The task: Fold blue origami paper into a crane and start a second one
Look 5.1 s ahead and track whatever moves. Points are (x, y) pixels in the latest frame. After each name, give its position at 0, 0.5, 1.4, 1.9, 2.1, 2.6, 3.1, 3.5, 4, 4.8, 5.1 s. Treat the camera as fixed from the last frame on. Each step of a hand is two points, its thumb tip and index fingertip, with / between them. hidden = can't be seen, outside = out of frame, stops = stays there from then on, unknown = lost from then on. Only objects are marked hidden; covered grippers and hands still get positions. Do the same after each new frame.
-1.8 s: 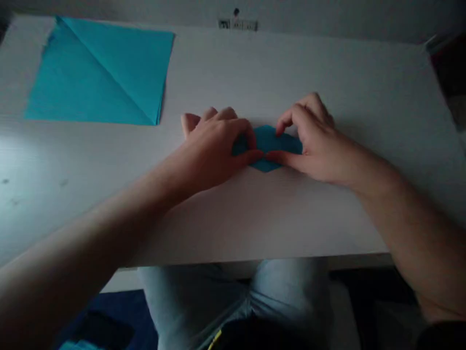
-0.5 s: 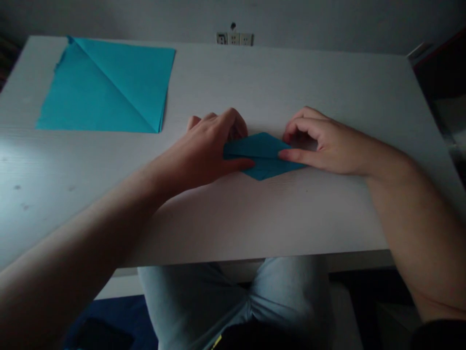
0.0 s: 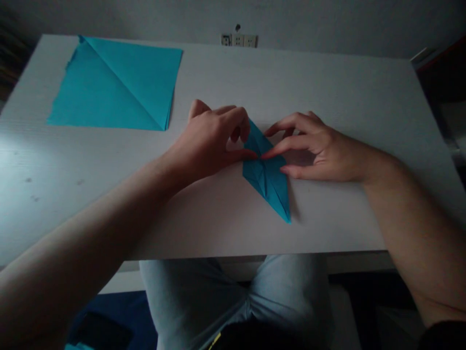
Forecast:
folded blue origami crane: (264, 167) (254, 158) (264, 149) (265, 147) (265, 147) (265, 145) (264, 144) stops
right hand: (280, 163)/(262, 162) (275, 176)/(262, 157) (273, 167)/(267, 166) (273, 162)/(271, 161) (272, 161)/(268, 161) (271, 163)/(271, 158) (269, 158)/(267, 162) (267, 159)/(268, 160) (272, 154)/(268, 158) (273, 141)/(268, 141) (272, 149)/(266, 153)

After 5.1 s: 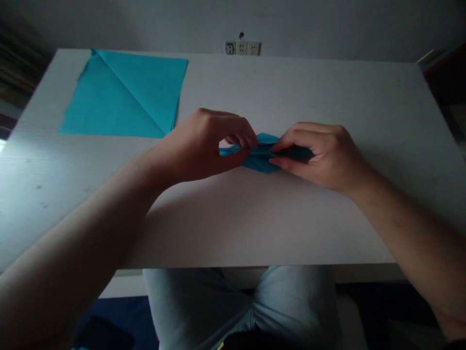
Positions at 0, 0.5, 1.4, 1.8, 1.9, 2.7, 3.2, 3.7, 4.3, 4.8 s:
folded blue origami crane: (265, 154) (265, 153) (265, 154) (265, 156) (266, 156) (280, 116) (263, 134) (297, 95) (300, 96) (298, 99)
left hand: (246, 148)/(256, 150) (251, 158)/(255, 163) (254, 162)/(254, 161) (247, 160)/(239, 132) (245, 154)/(235, 132) (309, 145)/(282, 125) (295, 142)/(263, 149) (278, 133)/(252, 108) (263, 115)/(279, 112) (284, 152)/(300, 98)
right hand: (275, 156)/(270, 160) (274, 168)/(271, 167) (278, 160)/(270, 155) (275, 148)/(272, 147) (278, 145)/(278, 147) (318, 111)/(316, 112) (272, 146)/(289, 137) (310, 105)/(321, 124) (292, 124)/(312, 129) (286, 142)/(303, 135)

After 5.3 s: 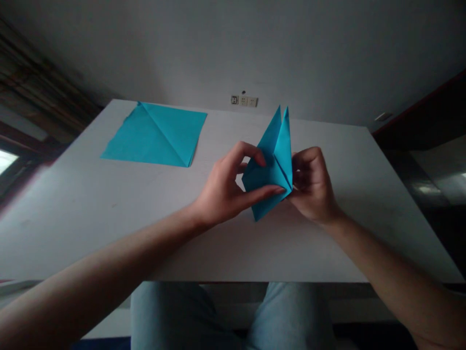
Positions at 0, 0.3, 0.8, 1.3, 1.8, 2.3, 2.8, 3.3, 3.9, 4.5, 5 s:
folded blue origami crane: (270, 173) (267, 163) (263, 173) (274, 161) (273, 160) (270, 165) (275, 162) (272, 171) (274, 177) (274, 174) (277, 170)
left hand: (282, 198)/(264, 168) (276, 185)/(256, 157) (270, 165)/(256, 153) (275, 171)/(254, 163) (268, 166)/(248, 148) (268, 174)/(255, 155) (272, 182)/(263, 155) (281, 194)/(269, 163) (282, 194)/(265, 166) (283, 191)/(268, 158) (276, 188)/(273, 143)
right hand: (265, 194)/(292, 173) (280, 181)/(285, 166) (273, 184)/(274, 178) (273, 180)/(299, 148) (280, 173)/(295, 164) (278, 180)/(285, 160) (279, 171)/(292, 167) (278, 175)/(282, 174) (274, 193)/(273, 172) (272, 195)/(276, 193) (278, 183)/(276, 183)

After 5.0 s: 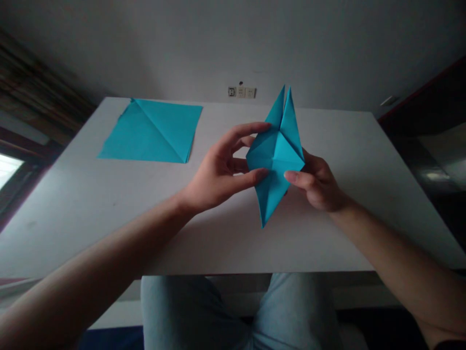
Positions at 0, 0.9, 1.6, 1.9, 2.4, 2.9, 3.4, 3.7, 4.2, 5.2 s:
folded blue origami crane: (275, 160) (260, 156) (257, 195) (260, 195) (262, 190) (266, 195) (267, 197) (266, 197) (266, 198) (268, 200)
left hand: (275, 179)/(270, 132) (252, 150)/(246, 144) (250, 186)/(256, 187) (253, 193)/(253, 190) (253, 198)/(253, 182) (256, 197)/(260, 177) (257, 190)/(258, 178) (251, 186)/(255, 179) (255, 183)/(257, 182) (256, 181)/(261, 186)
right hand: (277, 174)/(275, 174) (269, 183)/(269, 160) (267, 221)/(264, 201) (261, 208)/(262, 201) (262, 198)/(265, 181) (268, 190)/(271, 183) (262, 186)/(269, 184) (265, 183)/(268, 183) (271, 189)/(271, 187) (269, 190)/(272, 188)

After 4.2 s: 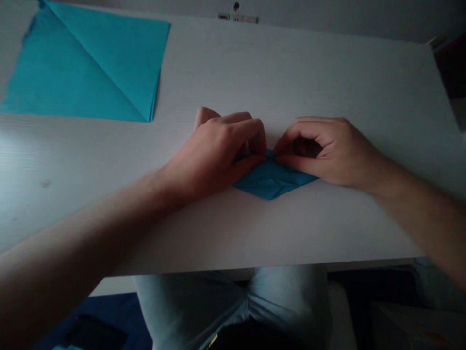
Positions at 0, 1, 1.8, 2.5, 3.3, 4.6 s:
left hand: (254, 153)/(257, 153) (257, 151)/(264, 157) (244, 159)/(249, 161) (244, 154)/(253, 155) (254, 156)/(249, 159) (253, 155)/(251, 157)
right hand: (276, 162)/(278, 159) (274, 163)/(279, 160) (285, 163)/(297, 160) (283, 156)/(281, 159) (294, 159)/(289, 153) (281, 166)/(273, 165)

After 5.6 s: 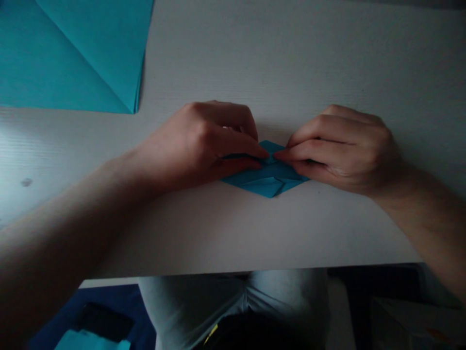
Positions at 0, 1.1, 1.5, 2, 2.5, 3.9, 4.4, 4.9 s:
folded blue origami crane: (269, 170) (270, 171) (269, 172) (270, 170) (271, 172) (268, 194) (270, 186) (272, 182)
left hand: (256, 159)/(263, 157) (265, 161)/(254, 157) (254, 163)/(253, 161) (264, 158)/(241, 163) (267, 157)/(242, 159) (284, 214)/(261, 191) (255, 214)/(268, 197) (278, 198)/(271, 179)
right hand: (285, 161)/(276, 164) (284, 161)/(283, 166) (291, 151)/(296, 154) (289, 157)/(292, 156) (293, 155)/(303, 159) (290, 202)/(302, 199) (288, 195)/(287, 191) (290, 198)/(288, 197)

